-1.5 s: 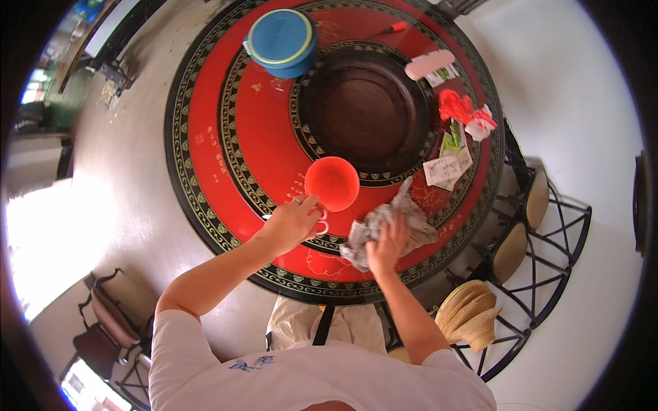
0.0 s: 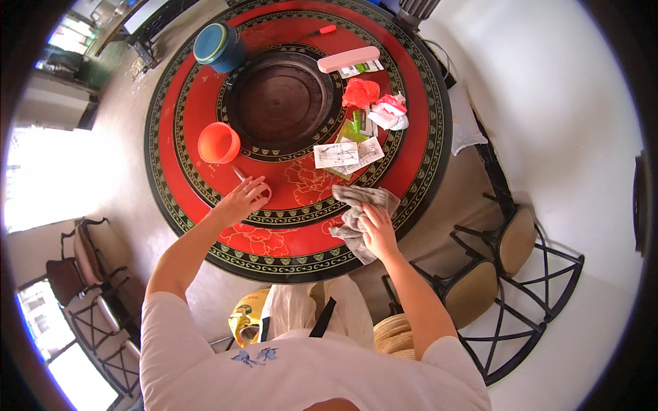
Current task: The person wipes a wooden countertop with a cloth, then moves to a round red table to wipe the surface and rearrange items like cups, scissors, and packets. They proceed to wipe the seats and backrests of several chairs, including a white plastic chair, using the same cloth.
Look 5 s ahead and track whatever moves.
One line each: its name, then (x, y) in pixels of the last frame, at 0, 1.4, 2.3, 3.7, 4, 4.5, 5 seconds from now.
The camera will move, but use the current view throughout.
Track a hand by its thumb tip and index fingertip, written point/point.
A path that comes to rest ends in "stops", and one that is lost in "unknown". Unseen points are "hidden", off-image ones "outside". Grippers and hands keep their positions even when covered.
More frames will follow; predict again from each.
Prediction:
gray cloth: (362, 214) (427, 111) (427, 111) (427, 111) (427, 111) (427, 111) (428, 118)
pile of paper slips and green packets: (350, 150) (356, 153) (360, 145) (300, 180) (286, 183) (271, 179) (271, 179)
crumpled red and white plastic bags: (376, 104) (375, 108) (359, 96) (331, 195) (312, 214) (323, 167) (322, 167)
left hand: (252, 206)/(264, 196) (341, 178)/(331, 184) (347, 170)/(328, 150) (280, 195)/(271, 176) (258, 188)/(263, 165) (329, 177)/(309, 151) (321, 188)/(317, 157)
right hand: (365, 230)/(361, 217) (392, 129)/(390, 114) (367, 107)/(359, 84) (334, 196)/(322, 165) (314, 213)/(303, 185) (332, 193)/(322, 155) (424, 129)/(427, 103)

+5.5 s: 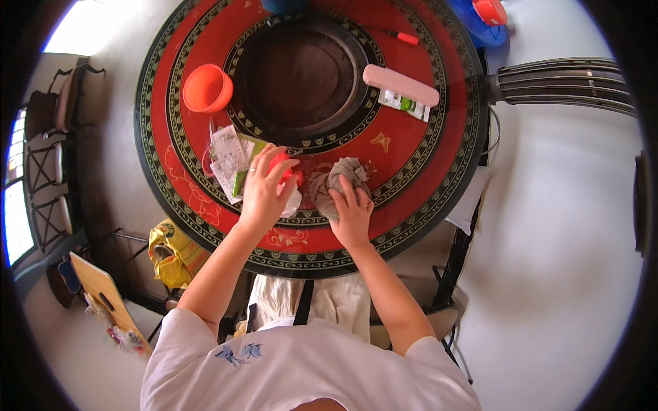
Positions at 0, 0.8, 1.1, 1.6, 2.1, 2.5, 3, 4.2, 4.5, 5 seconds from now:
gray cloth: (341, 183) (353, 192) (361, 186) (400, 67) (415, 83) (402, 126) outside outside outside (372, 13)
crumpled red and white plastic bags: (287, 183) (269, 186) stops
long pink case with green-white packet: (401, 86) (386, 102) (387, 105) (331, 80) (351, 166) stops
red-handled knife: (401, 36) (401, 36) (401, 36) (401, 36) (401, 36) (395, 39) (414, 110) hidden hidden (407, 104)
blue lidded container: (285, 5) (285, 5) (285, 5) (285, 5) (285, 5) (285, 5) (285, 5) (221, 11) (204, 19) outside
left hand: (293, 178)/(296, 161) (384, 119)/(396, 88) (390, 123)/(403, 92) (344, 103)/(317, 75) (363, 182)/(366, 134) (383, 46)/(389, 29) (399, 120)/(406, 108) (210, 7)/(206, 21) (184, 20)/(187, 32) outside
right hand: (337, 215)/(337, 194) (367, 209)/(357, 204) (375, 200)/(365, 197) (404, 101)/(398, 84) (424, 113)/(420, 97) (419, 147)/(410, 133) (355, 16)/outside (268, 20)/(253, 1) (263, 16)/(247, 3) (376, 35)/(366, 16)

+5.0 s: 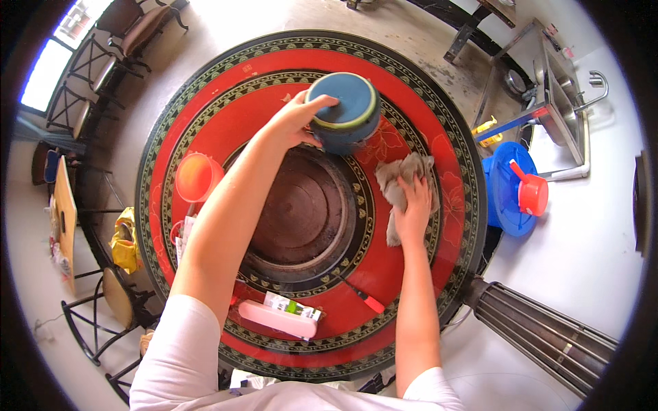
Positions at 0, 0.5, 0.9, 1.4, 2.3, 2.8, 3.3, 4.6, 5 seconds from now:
gray cloth: (405, 183) (412, 275) (391, 334) (263, 354) (224, 318) (273, 366) outside outside outside
blue lidded container: (342, 112) (371, 131) (371, 131) (371, 131) (371, 131) hidden hidden hidden hidden
left hand: (337, 98)/(329, 93) (344, 117)/(304, 92) (337, 383)/(345, 362) (255, 369)/(259, 358) (231, 336)/(228, 332) (275, 373)/(271, 371) outside outside outside
right hand: (398, 203)/(400, 179) (404, 293)/(412, 278) (377, 342)/(391, 331) (288, 372)/(291, 359) (254, 341)/(238, 332) (276, 364)/(267, 360) outside outside outside

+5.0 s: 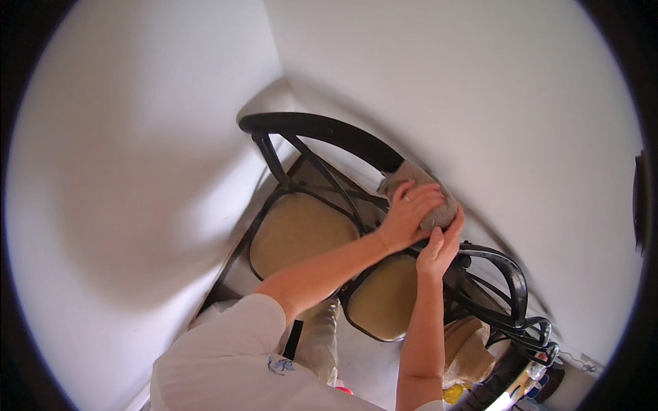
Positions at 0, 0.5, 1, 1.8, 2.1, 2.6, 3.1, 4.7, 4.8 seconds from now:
gray cloth: (422, 195) (373, 222) (362, 240) (281, 172) (286, 237) (304, 228) (339, 215) (313, 306) (343, 309)
left hand: (427, 227)/(439, 201) (381, 235)/(376, 223) (357, 230)/(355, 222) (248, 157)/(269, 150) (264, 205)/(262, 195) (287, 224)/(278, 209) (329, 218)/(336, 204) (301, 312)/(308, 303) (329, 317)/(337, 305)
right hand: (436, 225)/(450, 199) (453, 230)/(452, 202) (395, 240)/(396, 220) (270, 190)/(280, 172) (292, 238)/(297, 228) (322, 245)/(324, 232) (333, 226)/(348, 213) (317, 317)/(320, 307) (343, 322)/(351, 312)

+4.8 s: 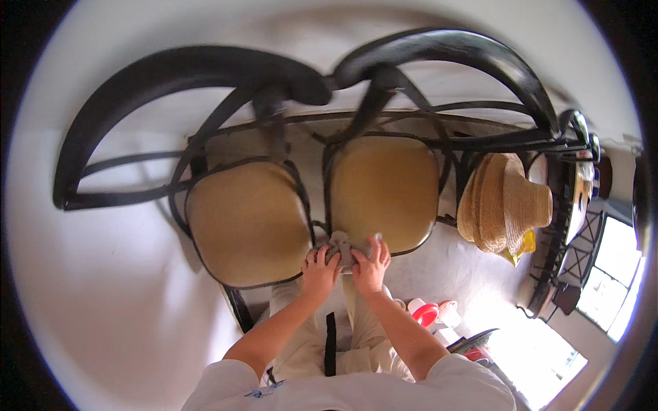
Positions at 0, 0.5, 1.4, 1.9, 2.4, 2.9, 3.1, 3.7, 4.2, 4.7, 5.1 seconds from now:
gray cloth: (344, 252) (350, 181) (355, 200) (386, 237) (340, 193) (353, 239) (388, 206) (517, 84) (524, 123) (465, 170) (562, 138)
left hand: (338, 270)/(335, 253) (346, 206)/(344, 187) (349, 224)/(351, 208) (381, 253)/(389, 244) (328, 218)/(331, 203) (344, 254)/(348, 235) (381, 249)/(386, 203) (376, 94)/(375, 35) (333, 94)/(334, 34) (328, 88)/(331, 33) (506, 145)/(528, 109)
right hand: (357, 265)/(355, 249) (356, 192)/(365, 166) (368, 216)/(377, 198) (393, 244)/(408, 240) (342, 204)/(349, 189) (358, 236)/(364, 222) (384, 213)/(398, 180) (496, 97)/(515, 82) (496, 127)/(530, 123) (471, 164)/(481, 154) (555, 145)/(572, 131)

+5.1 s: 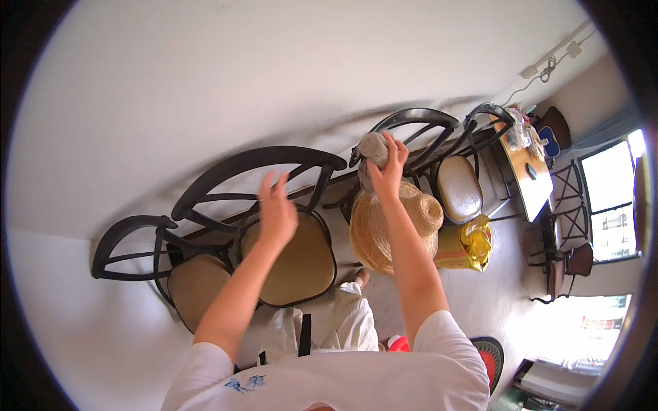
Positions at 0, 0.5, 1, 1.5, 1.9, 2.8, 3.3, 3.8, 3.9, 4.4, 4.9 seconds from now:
gray cloth: (372, 154) (435, 114) (364, 159) (423, 154) (445, 123) (348, 258) (292, 289) (234, 315) (220, 310) (399, 228) (396, 207)
stack of straw hats: (396, 226) (396, 226) (396, 226) (396, 226) (396, 226) (395, 232) (367, 260) (301, 268) (306, 257) stops
left hand: (286, 202)/(281, 172) (366, 162)/(364, 135) (372, 162)/(364, 143) (426, 155)/(413, 146) (450, 137)/(460, 128) (351, 227)/(345, 232) (315, 276)/(306, 273) (230, 302)/(214, 303) (223, 307)/(205, 308) (398, 227)/(391, 214) (402, 223)/(399, 210)
right hand: (368, 164)/(381, 141) (431, 127)/(437, 111) (365, 180)/(359, 163) (443, 188)/(442, 176) (427, 229)/(430, 229) (428, 244)/(426, 240) (408, 264)/(410, 249) (341, 261)/(345, 252) (348, 257)/(352, 246) (401, 234)/(406, 228) (404, 227)/(410, 218)

